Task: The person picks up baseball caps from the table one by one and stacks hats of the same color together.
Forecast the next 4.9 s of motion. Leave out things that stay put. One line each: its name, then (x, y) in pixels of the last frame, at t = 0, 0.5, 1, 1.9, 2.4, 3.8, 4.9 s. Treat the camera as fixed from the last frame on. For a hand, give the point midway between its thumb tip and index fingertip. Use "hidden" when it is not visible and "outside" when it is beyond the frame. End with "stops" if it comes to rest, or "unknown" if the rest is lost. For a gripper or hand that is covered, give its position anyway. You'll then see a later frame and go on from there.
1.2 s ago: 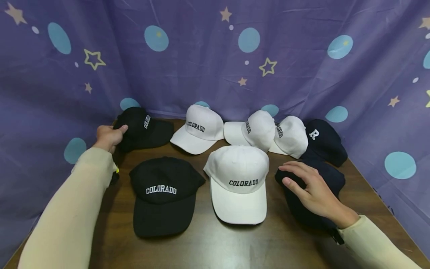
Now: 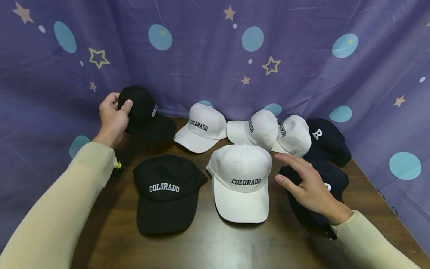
black Colorado baseball cap: (144, 114) (144, 113) (152, 127) (165, 163) (164, 180) (167, 187) (169, 189)
left hand: (125, 99) (119, 97) (119, 104) (136, 135) (141, 151) (154, 154) (167, 135)
right hand: (271, 168) (267, 168) (260, 167) (249, 165) (246, 163) (241, 159) (249, 159)

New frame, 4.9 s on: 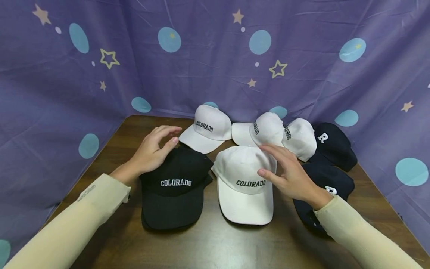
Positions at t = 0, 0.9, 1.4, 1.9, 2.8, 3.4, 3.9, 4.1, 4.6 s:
white Colorado baseball cap: (208, 128) (208, 128) (208, 128) (208, 128) (220, 128) (217, 135) (212, 128) (211, 124) (213, 113)
left hand: (175, 135) (204, 120) (212, 113) (216, 114) (210, 117) (205, 121) (205, 118) (205, 113) (208, 99)
right hand: (255, 160) (266, 163) (272, 163) (275, 164) (279, 164) (280, 165) (280, 165) (280, 165) (283, 165)

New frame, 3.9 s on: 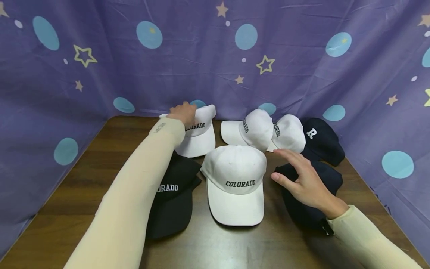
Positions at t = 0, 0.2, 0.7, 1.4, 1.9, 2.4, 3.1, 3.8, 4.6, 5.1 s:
white Colorado baseball cap: (197, 129) (195, 125) (197, 113) (212, 110) (226, 134) (236, 151) (237, 178) (236, 186) stops
left hand: (191, 117) (191, 112) (193, 97) (205, 89) (225, 112) (241, 130) (245, 154) (237, 162) (237, 163) (234, 156)
right hand: (269, 165) (269, 165) (272, 164) (276, 165) (279, 165) (282, 166) (282, 167) (282, 169) (278, 164) (273, 149)

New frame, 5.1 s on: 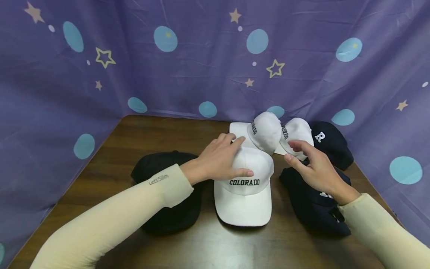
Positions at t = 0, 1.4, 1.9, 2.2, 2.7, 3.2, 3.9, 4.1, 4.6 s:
white Colorado baseball cap: (259, 132) (259, 132) (259, 132) (254, 134) (254, 134) (262, 132) (263, 118) (258, 123) (248, 144)
left hand: (244, 155) (202, 155) unknown
right hand: (282, 150) (275, 124) (273, 124) (272, 128) (267, 128) (270, 116) (282, 99) (282, 101) (278, 119)

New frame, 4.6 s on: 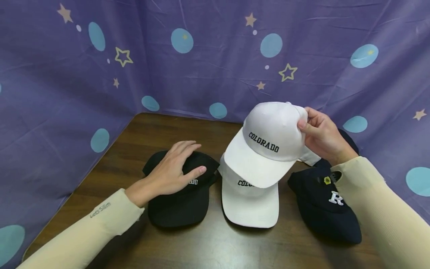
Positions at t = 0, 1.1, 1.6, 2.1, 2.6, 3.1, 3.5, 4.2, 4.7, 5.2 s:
white Colorado baseball cap: (267, 142) (254, 184) stops
white Colorado baseball cap: (309, 156) (309, 156) (309, 156) (309, 156) (309, 156) (309, 156) (309, 156) (309, 156) (301, 143) (300, 141)
right hand: (290, 121) (270, 156) (266, 158) (267, 156) (269, 156) (277, 149) (293, 139) (312, 136) (314, 143) (309, 134)

